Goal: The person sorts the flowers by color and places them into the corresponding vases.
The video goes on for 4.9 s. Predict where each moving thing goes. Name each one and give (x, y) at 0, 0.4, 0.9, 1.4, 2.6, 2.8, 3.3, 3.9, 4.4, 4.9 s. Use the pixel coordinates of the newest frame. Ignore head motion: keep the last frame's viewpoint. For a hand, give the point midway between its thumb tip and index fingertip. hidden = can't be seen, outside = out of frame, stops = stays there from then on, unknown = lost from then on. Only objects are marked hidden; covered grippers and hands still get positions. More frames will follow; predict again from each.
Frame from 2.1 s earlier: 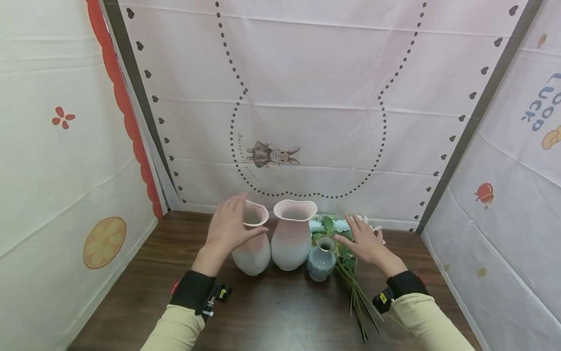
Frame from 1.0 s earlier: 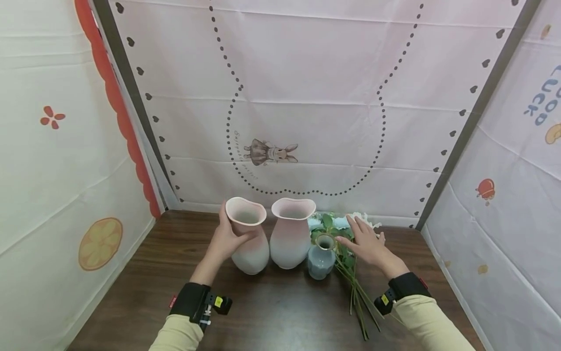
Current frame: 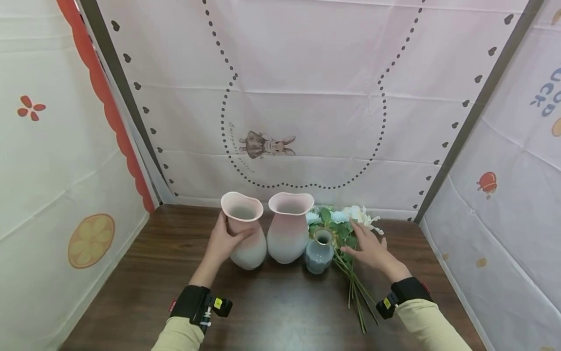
light blue peony stem: (342, 230) (342, 230) (342, 230) (343, 231) (349, 234) (348, 234) (349, 234) (346, 216) (354, 197) (359, 175)
right hand: (333, 232) (334, 248) (338, 254) (337, 267) (350, 265) (348, 269) (350, 269) (358, 255) (360, 240) (360, 225)

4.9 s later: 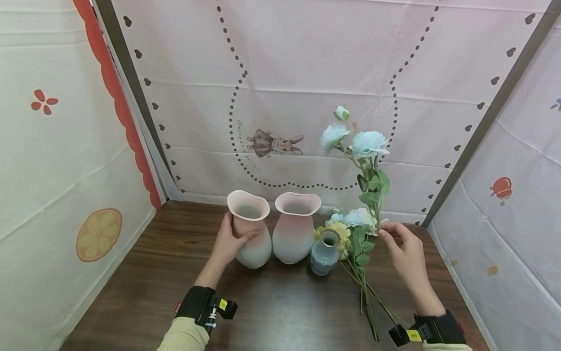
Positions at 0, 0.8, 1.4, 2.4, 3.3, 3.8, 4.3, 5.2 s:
light blue peony stem: (370, 176) (354, 160) (317, 143) (282, 134) (267, 118) (255, 115) (244, 122) (235, 141)
right hand: (368, 228) (344, 213) (310, 198) (278, 188) (263, 174) (251, 170) (242, 172) (238, 186)

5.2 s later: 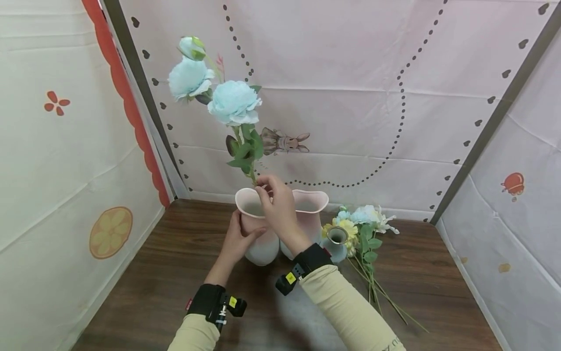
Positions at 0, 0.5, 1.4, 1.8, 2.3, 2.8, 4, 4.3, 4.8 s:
light blue peony stem: (242, 139) (239, 174) (245, 192) stops
right hand: (246, 184) (249, 186) (275, 180) (292, 174) (317, 176) (343, 187) (369, 227) (368, 237) (367, 246)

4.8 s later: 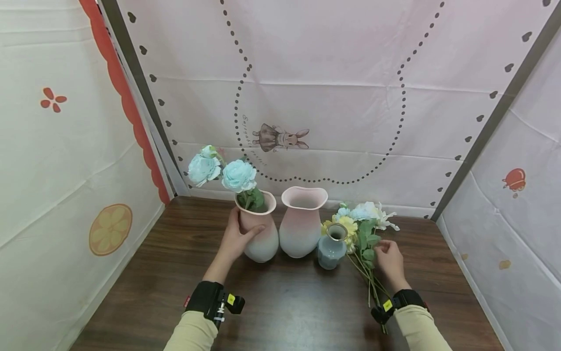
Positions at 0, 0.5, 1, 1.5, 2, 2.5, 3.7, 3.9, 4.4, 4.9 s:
light blue peony stem: (366, 234) (366, 234) (366, 234) (366, 235) (366, 234) (370, 232) (373, 232) (374, 231) (379, 228) (386, 220)
right hand: (367, 243) (364, 249) (361, 253) (358, 257) (356, 256) (361, 254) (364, 254) (366, 253) (371, 249) (375, 241)

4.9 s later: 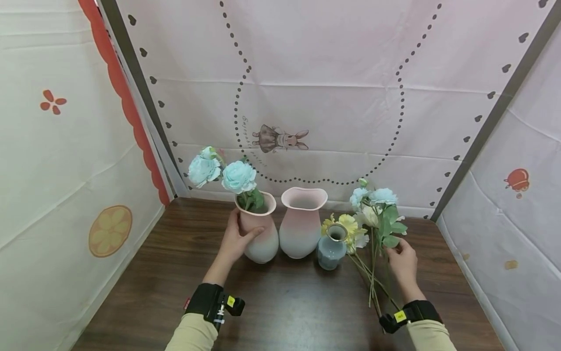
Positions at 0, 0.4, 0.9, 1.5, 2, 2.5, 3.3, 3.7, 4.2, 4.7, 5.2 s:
light blue peony stem: (387, 220) (389, 212) (392, 205) (393, 189) (382, 168) (355, 144) (321, 115) (305, 111) (283, 115) (266, 136) (256, 167)
right hand: (376, 241) (377, 233) (378, 226) (377, 210) (363, 189) (337, 167) (302, 143) (286, 142) (268, 144) (257, 158) (256, 173)

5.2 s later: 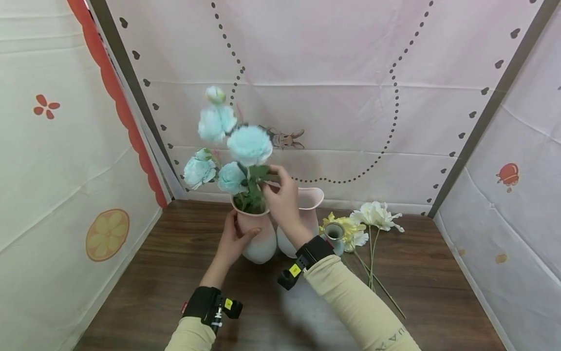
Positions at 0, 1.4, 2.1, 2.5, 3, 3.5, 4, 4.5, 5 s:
light blue peony stem: (252, 168) (253, 190) stops
yellow flower stem: (348, 229) (348, 229) (348, 229) (348, 229) (348, 229) (348, 229) (351, 228) (358, 218) (362, 206)
right hand: (251, 173) (315, 178) (351, 203) (356, 233) (360, 251) (351, 263) (354, 268) (364, 259) (366, 242)

